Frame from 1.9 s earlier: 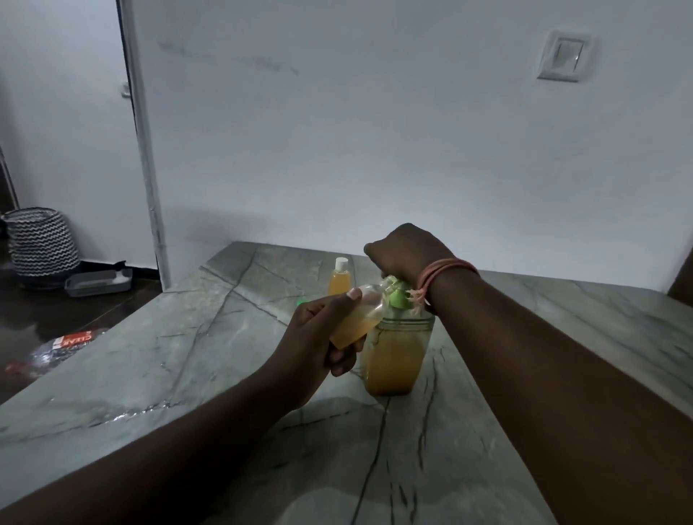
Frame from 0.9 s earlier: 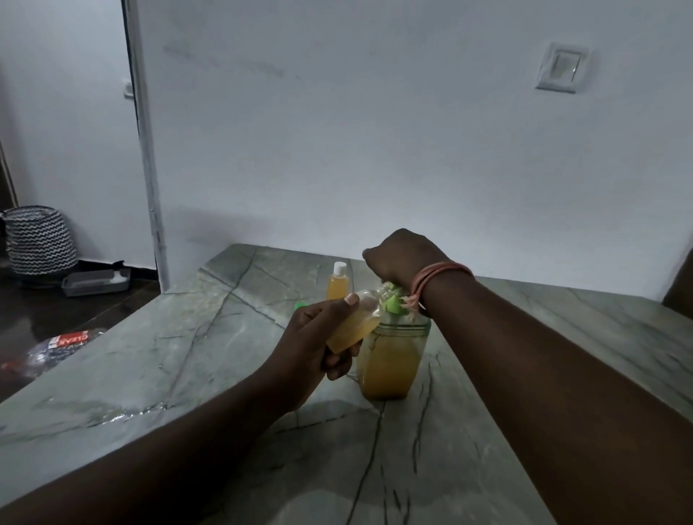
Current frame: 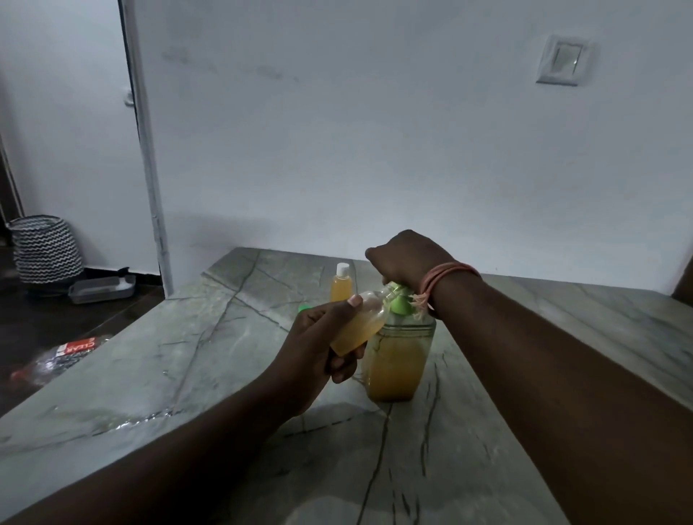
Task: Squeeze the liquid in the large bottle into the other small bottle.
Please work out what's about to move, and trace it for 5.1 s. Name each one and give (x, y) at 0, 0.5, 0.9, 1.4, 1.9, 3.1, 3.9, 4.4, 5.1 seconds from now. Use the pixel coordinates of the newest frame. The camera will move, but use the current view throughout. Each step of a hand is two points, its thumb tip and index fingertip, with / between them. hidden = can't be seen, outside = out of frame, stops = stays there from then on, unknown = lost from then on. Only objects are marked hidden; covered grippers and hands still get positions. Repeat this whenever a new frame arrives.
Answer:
right hand: (375, 258)/(379, 274) (377, 250)/(387, 265) (390, 262)/(389, 267) (390, 262)/(391, 268) (388, 250)/(399, 260) (383, 237)/(400, 252) (380, 241)/(396, 250) (380, 236)/(397, 247) (374, 238)/(395, 252)

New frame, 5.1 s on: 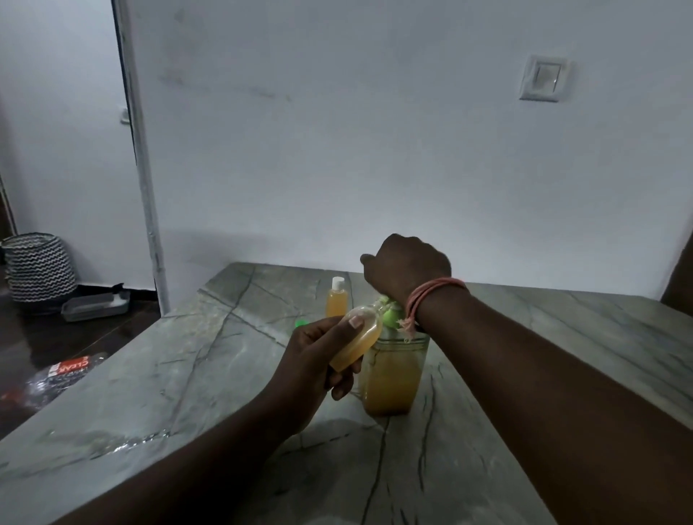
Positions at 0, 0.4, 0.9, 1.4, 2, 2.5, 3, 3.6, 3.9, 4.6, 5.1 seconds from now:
right hand: (367, 253)/(388, 266) (366, 254)/(387, 268) (362, 253)/(386, 267) (362, 256)/(388, 265) (362, 258)/(385, 262) (361, 254)/(385, 260) (355, 253)/(384, 262) (352, 253)/(382, 267) (352, 256)/(381, 264) (357, 256)/(381, 267) (359, 257)/(382, 272)

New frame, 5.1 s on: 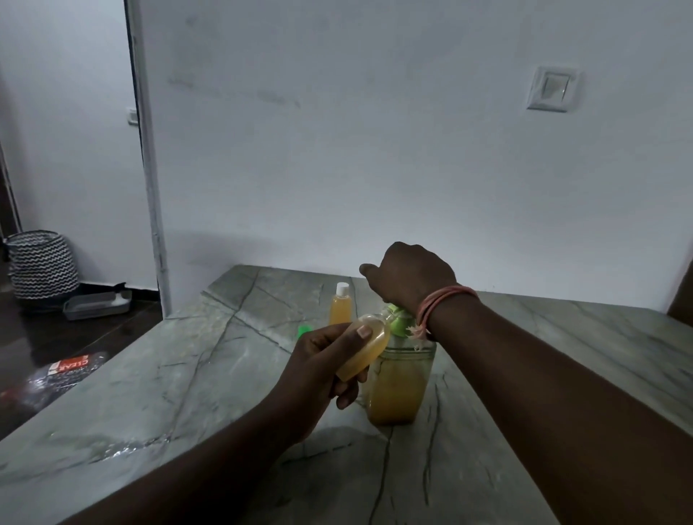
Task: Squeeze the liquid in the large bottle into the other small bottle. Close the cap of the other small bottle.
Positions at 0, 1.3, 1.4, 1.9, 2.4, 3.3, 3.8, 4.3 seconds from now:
small clear oval bottle: (362, 347) (363, 349) (363, 349) (363, 350) (364, 349) (364, 348) (335, 327) (264, 303)
left hand: (366, 333)/(381, 339) (365, 331)/(380, 338) (366, 332)/(381, 338) (368, 334)/(381, 338) (370, 334)/(383, 338) (366, 334)/(381, 333) (333, 315)/(349, 307) (259, 299)/(267, 298)
right hand: (365, 263)/(388, 279) (366, 268)/(383, 282) (367, 267)/(386, 278) (372, 267)/(386, 281) (367, 268)/(386, 272) (370, 262)/(390, 275) (352, 222)/(363, 246) (292, 337)/(301, 315)

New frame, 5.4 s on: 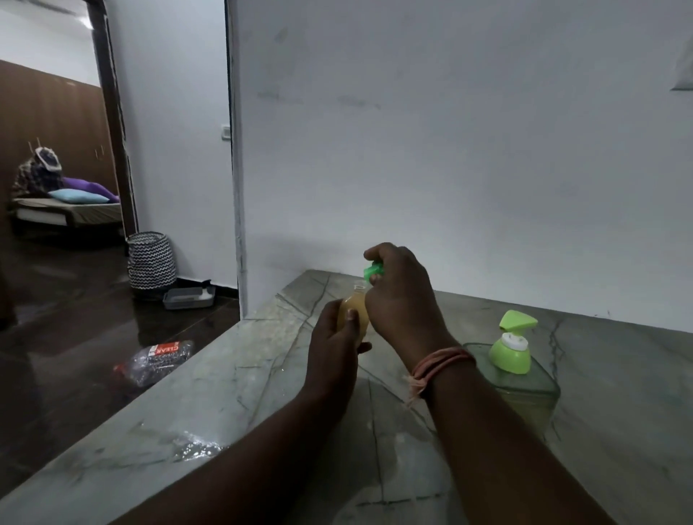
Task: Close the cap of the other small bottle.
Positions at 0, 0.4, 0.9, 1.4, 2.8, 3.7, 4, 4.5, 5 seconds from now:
small clear oval bottle: (355, 314) (371, 318) (384, 327) (384, 328) (356, 321) (375, 325) stops
small green bottle cap: (374, 272) (383, 280) (398, 288) (391, 288) (358, 292) (378, 297) stops
left hand: (352, 310)/(356, 302) (374, 307)/(377, 298) (385, 311)/(398, 306) (380, 313)/(392, 307) (357, 336)/(364, 316) (351, 347)/(350, 310) (356, 349)/(355, 310) (394, 357)/(407, 355) (478, 435)/(453, 379)
right hand: (382, 284)/(367, 254) (394, 273)/(369, 265) (383, 242)/(416, 283) (392, 286)/(375, 262) (354, 313)/(371, 310) (359, 321)/(388, 314) (366, 338)/(381, 331) (394, 384)/(394, 369) (549, 475)/(543, 489)

